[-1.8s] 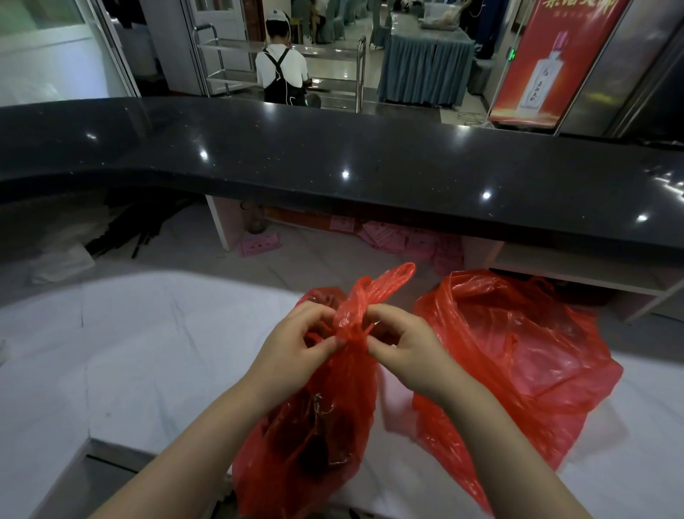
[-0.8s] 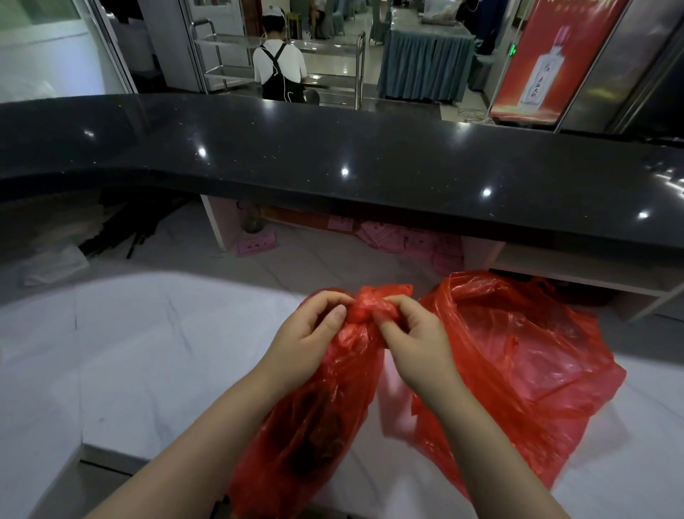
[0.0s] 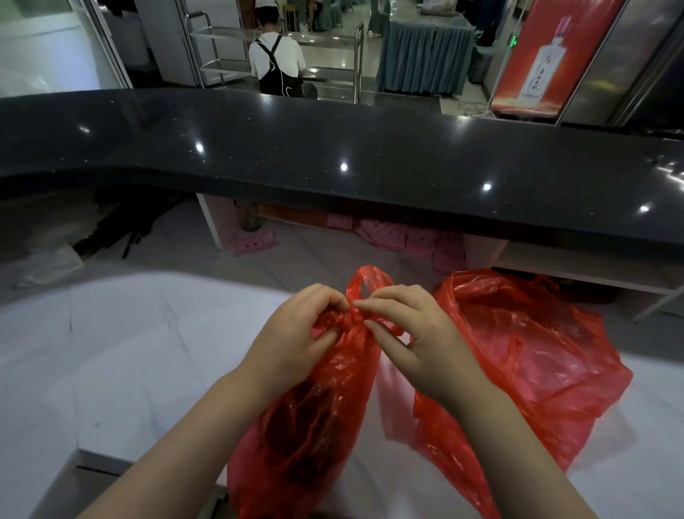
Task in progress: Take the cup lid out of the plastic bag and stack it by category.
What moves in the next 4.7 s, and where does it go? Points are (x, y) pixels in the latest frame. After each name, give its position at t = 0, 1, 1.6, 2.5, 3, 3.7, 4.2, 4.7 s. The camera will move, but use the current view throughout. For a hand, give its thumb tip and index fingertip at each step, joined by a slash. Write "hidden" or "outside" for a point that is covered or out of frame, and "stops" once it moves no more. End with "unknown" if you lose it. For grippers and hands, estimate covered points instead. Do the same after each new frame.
red plastic bag: (307, 412) (305, 408) (299, 403) (296, 408) (298, 405) (318, 348) (312, 344) (311, 364)
left hand: (337, 327)/(346, 310) (326, 315)/(328, 312) (309, 312)/(314, 311) (309, 290)/(320, 288) (314, 321)/(320, 318) (224, 257)/(230, 262) (254, 255)/(275, 229) (294, 307)/(294, 302)
right hand: (368, 319)/(355, 302) (369, 312)/(360, 295) (406, 296)/(408, 300) (359, 323)/(354, 321) (349, 316)/(352, 320) (445, 267)/(446, 271) (424, 263)/(409, 234) (351, 313)/(343, 308)

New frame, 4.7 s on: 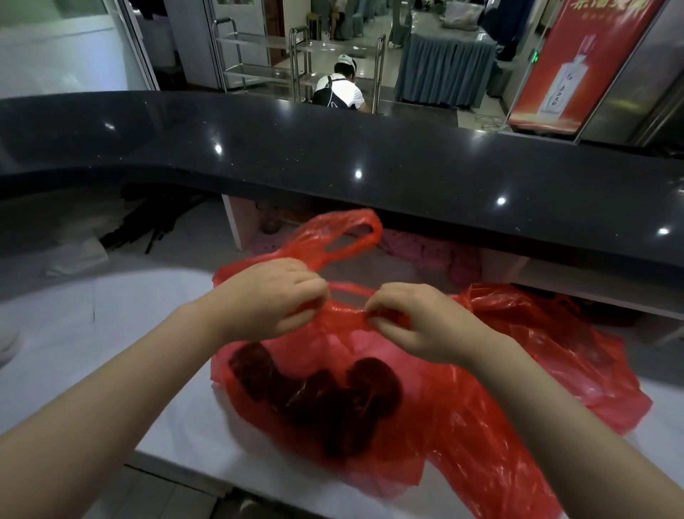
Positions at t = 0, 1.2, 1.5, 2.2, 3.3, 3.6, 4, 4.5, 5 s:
red plastic bag: (331, 369) (329, 410) (329, 414) (321, 371) (316, 405) (317, 398) (329, 397) stops
stack of black cup lids: hidden (337, 347) (337, 347) (337, 347) (337, 347) (337, 347) (337, 347) (342, 356) (344, 360)
left hand: (317, 311)/(316, 307) (258, 399)/(280, 321) (266, 402)/(271, 313) (287, 359)/(277, 320) (297, 447)/(283, 382) (274, 407)/(287, 367) (311, 369)/(311, 354) (330, 380)/(319, 362) (339, 374)/(318, 376)
right hand: (372, 321)/(364, 316) (403, 431)/(415, 386) (402, 433)/(396, 349) (368, 373)/(399, 317) (349, 450)/(366, 371) (360, 402)/(369, 370) (361, 371)/(379, 330) (354, 366)/(369, 340) (347, 373)/(369, 359)

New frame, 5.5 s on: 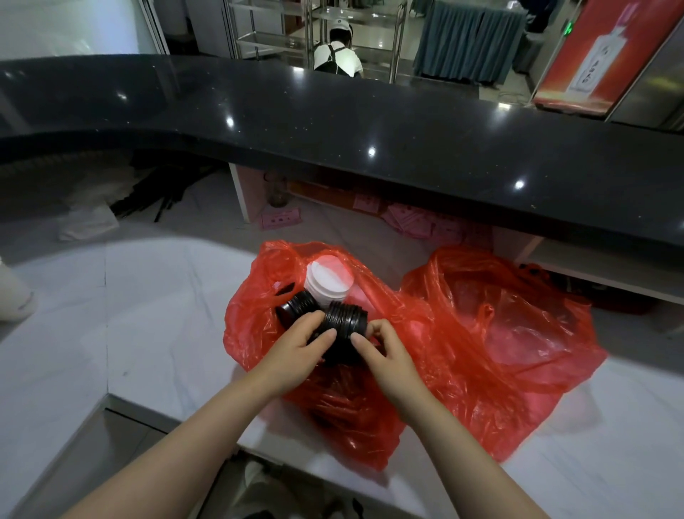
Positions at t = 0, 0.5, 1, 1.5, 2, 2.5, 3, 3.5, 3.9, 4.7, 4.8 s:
red plastic bag: (337, 380) (337, 380) (337, 380) (337, 380) (337, 380) (337, 380) (337, 380) (337, 380) (316, 355) (286, 381) (286, 381)
stack of black cup lids: (342, 326) (319, 301) (127, 272) (39, 324) outside (9, 358) (22, 359) stops
stack of black cup lids: (296, 309) (296, 309) (296, 309) (296, 309) (296, 309) (296, 309) (296, 309) (296, 309) (296, 309) (297, 326) (298, 326)
left hand: (333, 330)/(336, 331) (305, 315)/(320, 305) (126, 294)/(156, 287) (24, 349)/(20, 316) outside outside (181, 326)/(197, 310) (301, 361)/(314, 341) (307, 370)/(304, 375) (310, 351)/(294, 296) (311, 352)/(295, 296)
right hand: (350, 337)/(361, 342) (333, 316)/(343, 275) (147, 296)/(189, 238) (26, 348)/(53, 290) outside/(8, 321) (78, 345)/(76, 321) (250, 333)/(225, 335) (329, 357)/(336, 334) (344, 383)/(347, 367) (311, 426)/(335, 382) (311, 427)/(335, 378)

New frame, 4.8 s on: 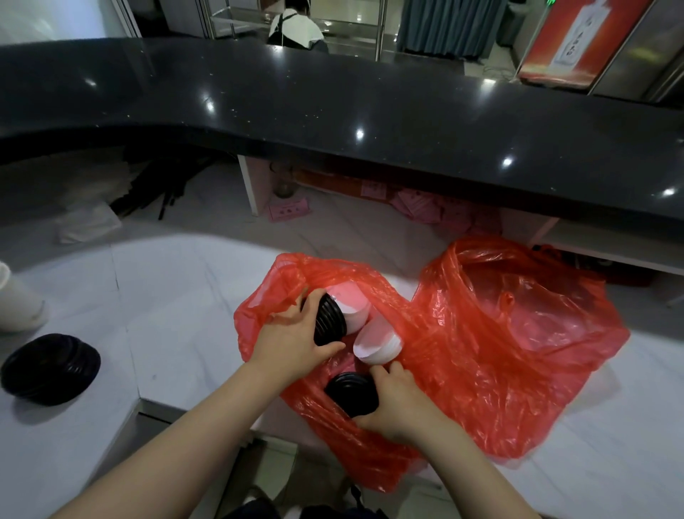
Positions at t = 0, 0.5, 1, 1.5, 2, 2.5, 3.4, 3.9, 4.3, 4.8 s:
stack of black cup lids: (327, 319) (320, 318) (296, 326) (317, 349) (293, 329) (183, 296) (114, 301) (104, 309) (98, 307) (97, 309)
left hand: (343, 343)/(322, 289) (335, 334)/(322, 290) (311, 341)/(298, 296) (316, 376)/(306, 315) (297, 356)/(290, 290) (183, 322)/(165, 239) (50, 302)/(64, 305) (63, 323)/(65, 307) (57, 322)/(47, 297) (164, 287)/(180, 271)
right hand: (351, 415)/(366, 366) (347, 417)/(358, 358) (342, 386)/(362, 359) (323, 351)/(333, 342) (314, 330)/(301, 320) (191, 298)/(178, 274) (96, 307)/(125, 278) (76, 310)/(112, 304) (95, 303)/(137, 279) (211, 281)/(198, 273)

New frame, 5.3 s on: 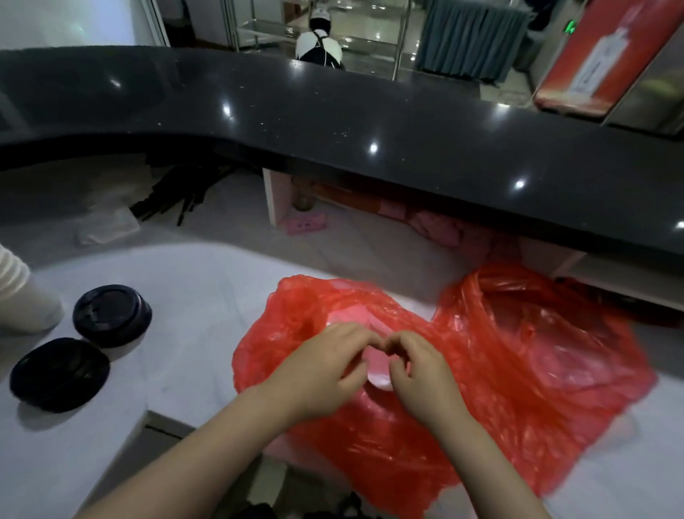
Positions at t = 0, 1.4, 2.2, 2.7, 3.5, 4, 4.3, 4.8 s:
stack of white cup lids: (347, 322) (346, 326) (344, 337) (366, 326) (351, 287) (227, 324) (187, 359) (168, 369)
stack of white cup lids: (377, 367) (389, 358) (385, 358) (399, 348) (394, 301) (258, 332) (213, 354) (189, 360)
left hand: (366, 359)/(382, 348) (364, 352)/(332, 292) (354, 343)/(335, 316) (376, 342)/(364, 290) (353, 287)/(339, 261) (215, 336)/(197, 287) (172, 367)/(160, 330) (141, 371)/(130, 349)
right hand: (397, 366)/(381, 353) (387, 335)/(390, 339) (374, 332)/(382, 333) (375, 336)/(389, 324) (365, 281)/(381, 274) (231, 328)/(250, 297) (191, 360)/(206, 329) (177, 366)/(186, 334)

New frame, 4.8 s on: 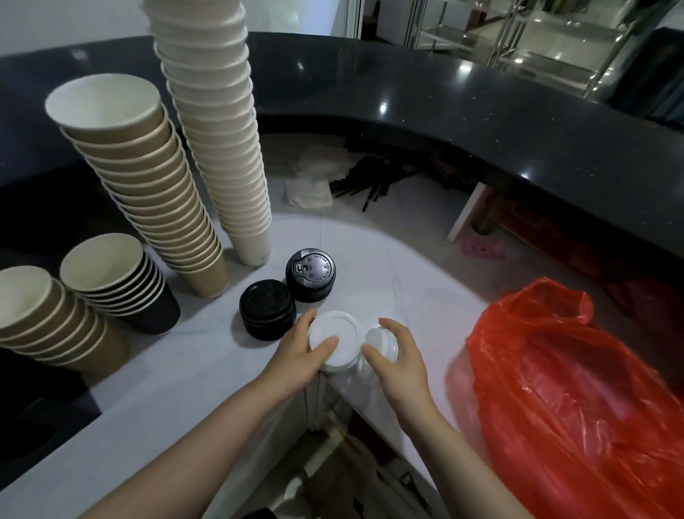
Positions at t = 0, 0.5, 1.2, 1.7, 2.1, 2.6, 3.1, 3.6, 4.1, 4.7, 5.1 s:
stack of white cup lids: (336, 339) (339, 331) (340, 321) stops
stack of white cup lids: (379, 347) (390, 343) (325, 405) outside outside outside outside outside outside outside hidden
left hand: (337, 337)/(317, 310) (334, 323)/(336, 304) (300, 402)/(302, 371) outside outside unknown
right hand: (364, 346)/(377, 320) (385, 340)/(406, 312) (326, 411)/(326, 367) outside outside unknown

